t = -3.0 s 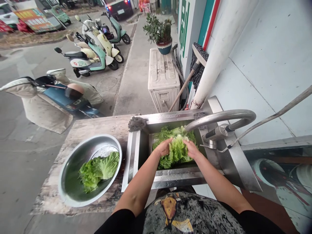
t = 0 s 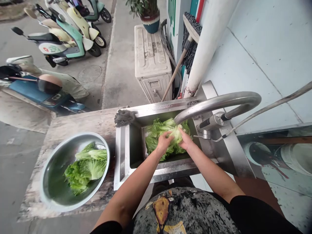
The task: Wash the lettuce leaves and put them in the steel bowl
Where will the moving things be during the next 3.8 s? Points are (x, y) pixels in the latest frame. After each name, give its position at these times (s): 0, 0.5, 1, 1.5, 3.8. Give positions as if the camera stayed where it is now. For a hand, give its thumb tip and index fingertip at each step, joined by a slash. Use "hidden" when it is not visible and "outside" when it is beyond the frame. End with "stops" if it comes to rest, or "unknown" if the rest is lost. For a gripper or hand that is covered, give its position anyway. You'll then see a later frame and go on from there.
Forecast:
green lettuce leaves: (175, 136) (175, 135) (174, 134) (173, 134) (166, 141)
left hand: (175, 136)/(173, 132) (176, 134)/(172, 132) (176, 132)/(172, 129) (173, 128)/(170, 129) (168, 133)/(168, 130)

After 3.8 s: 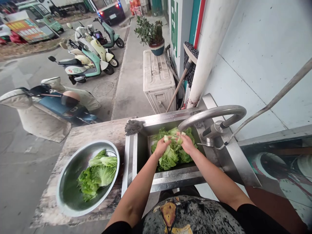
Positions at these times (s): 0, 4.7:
green lettuce leaves: (171, 150) (99, 172)
left hand: (173, 142)/(173, 139) (181, 141)/(174, 136)
right hand: (176, 135)/(176, 134) (179, 139)/(178, 141)

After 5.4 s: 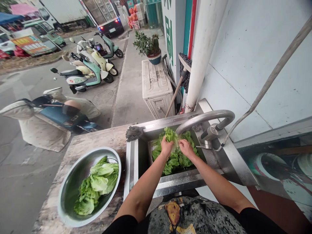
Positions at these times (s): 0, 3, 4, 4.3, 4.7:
green lettuce leaves: (172, 138) (104, 175) stops
large green lettuce leaves: hidden hidden (171, 140) (176, 143) (177, 142)
left hand: (173, 142)/(170, 137) (162, 150)/(157, 145) (170, 136)/(172, 136) (172, 139)/(173, 140) (175, 142)/(171, 139)

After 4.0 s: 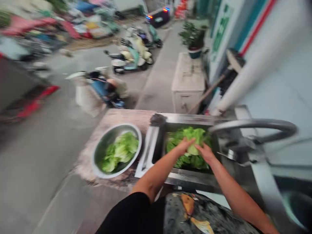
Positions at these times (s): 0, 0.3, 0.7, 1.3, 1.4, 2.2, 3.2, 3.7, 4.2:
large green lettuce leaves: (194, 139) (197, 144) (199, 144) (197, 143) (198, 143) (197, 142) (204, 144) (200, 144) (196, 142)
left hand: (195, 135)/(195, 136) (194, 138)/(194, 140) (197, 142)/(193, 139) (192, 139)/(198, 140) (194, 140)/(199, 140) (185, 138)/(184, 134) (192, 144)/(193, 139) (195, 141)/(191, 139) (192, 141)/(190, 138)
right hand: (190, 141)/(190, 141) (204, 147)/(201, 145) (205, 147)/(204, 145) (202, 145)/(204, 145) (199, 145)/(203, 144) (207, 147)/(207, 144) (211, 153)/(208, 149) (206, 151)/(204, 148) (196, 146)/(200, 144)

